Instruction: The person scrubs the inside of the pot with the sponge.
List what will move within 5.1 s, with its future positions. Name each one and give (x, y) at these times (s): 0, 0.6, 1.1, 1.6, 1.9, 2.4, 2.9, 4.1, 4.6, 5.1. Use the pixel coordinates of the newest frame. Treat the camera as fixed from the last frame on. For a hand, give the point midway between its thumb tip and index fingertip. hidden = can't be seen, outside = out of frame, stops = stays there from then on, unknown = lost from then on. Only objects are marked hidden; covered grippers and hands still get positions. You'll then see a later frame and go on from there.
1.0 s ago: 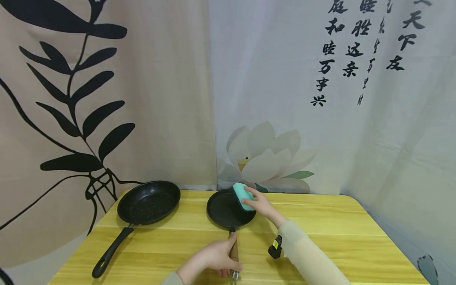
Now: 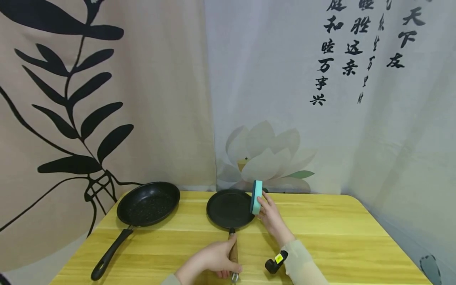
teal sponge: (256, 197) (259, 197) (273, 196) (290, 197) (296, 197) (300, 197) (305, 197) (305, 196) (298, 190) (283, 183)
flat black pan with wooden handle: (231, 213) (234, 214) (245, 215) (261, 217) (267, 215) (273, 211) stops
left hand: (235, 251) (238, 253) (249, 254) (267, 258) (275, 256) (283, 250) (288, 246) (290, 241) (274, 229) (246, 227)
right hand: (256, 194) (257, 194) (274, 193) (291, 195) (298, 195) (302, 194) (307, 195) (306, 195) (298, 188) (283, 180)

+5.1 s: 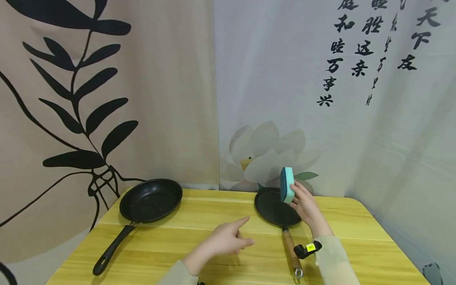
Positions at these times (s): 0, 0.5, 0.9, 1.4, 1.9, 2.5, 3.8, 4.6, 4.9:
teal sponge: (287, 184) (264, 183) (245, 186) (225, 189) (207, 195) (194, 201) (198, 202) (221, 205) (232, 206)
deep frying pan with black handle: (150, 204) (150, 204) (150, 204) (150, 204) (150, 204) (150, 204) (166, 207) (188, 208) (199, 208)
left hand: (249, 228) (213, 228) (174, 217) (133, 217) (122, 227) (126, 235) (148, 240) (175, 241) (187, 242)
right hand: (287, 182) (263, 178) (243, 181) (222, 186) (203, 192) (188, 198) (193, 203) (216, 205) (226, 206)

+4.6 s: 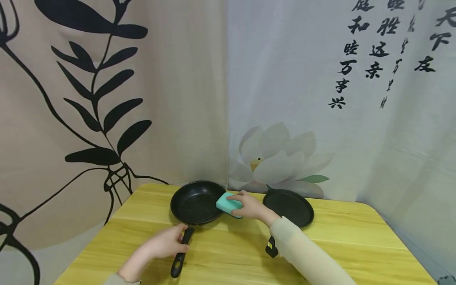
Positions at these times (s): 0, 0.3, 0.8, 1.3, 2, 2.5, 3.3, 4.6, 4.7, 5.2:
teal sponge: (229, 204) (241, 207) (256, 208) (262, 206) (258, 203) (254, 205) (248, 211) (241, 215) (240, 215) (237, 216)
deep frying pan with black handle: (198, 206) (209, 207) (224, 209) (231, 208) stops
left hand: (185, 238) (197, 239) (216, 241) (225, 238) stops
right hand: (225, 205) (235, 206) (251, 207) (257, 206) (254, 204) (250, 205) (244, 209) (235, 215) (234, 216) (230, 216)

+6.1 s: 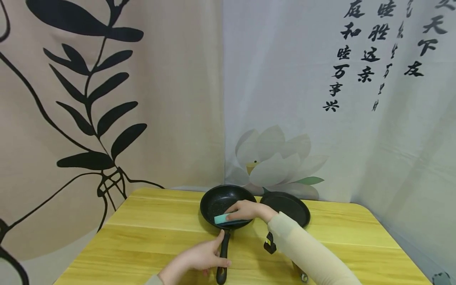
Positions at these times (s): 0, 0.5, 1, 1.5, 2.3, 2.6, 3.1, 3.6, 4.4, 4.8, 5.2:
teal sponge: (229, 219) (226, 218) (224, 217) (220, 215) (216, 212) (216, 211) (215, 209) (215, 206) (217, 199) (223, 196) (226, 195)
right hand: (220, 217) (216, 214) (214, 212) (211, 210) (207, 205) (206, 204) (206, 201) (205, 199) (208, 200) (214, 200) (218, 199)

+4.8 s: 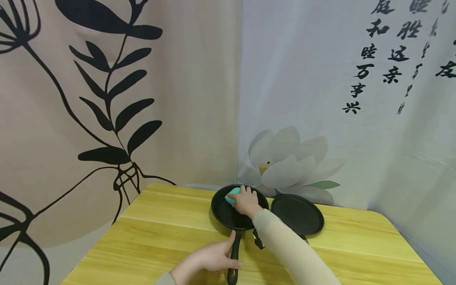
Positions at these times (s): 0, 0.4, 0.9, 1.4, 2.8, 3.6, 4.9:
teal sponge: (234, 196) (237, 195) (242, 195) (243, 196) (253, 198) (254, 200) (258, 203)
right hand: (225, 199) (229, 199) (234, 199) (234, 200) (244, 204) (248, 205) (254, 207)

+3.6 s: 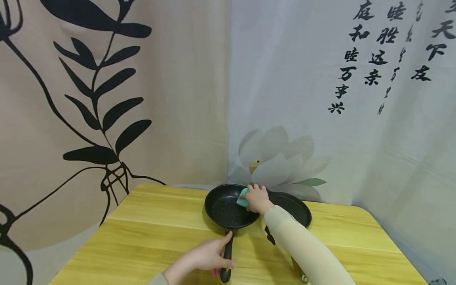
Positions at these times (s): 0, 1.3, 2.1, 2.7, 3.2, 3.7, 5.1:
teal sponge: (244, 198) (248, 201) (250, 207) (252, 212) (250, 215) (246, 217) (237, 217)
right hand: (238, 203) (244, 205) (244, 212) (243, 215) (240, 218) (235, 220) (222, 216)

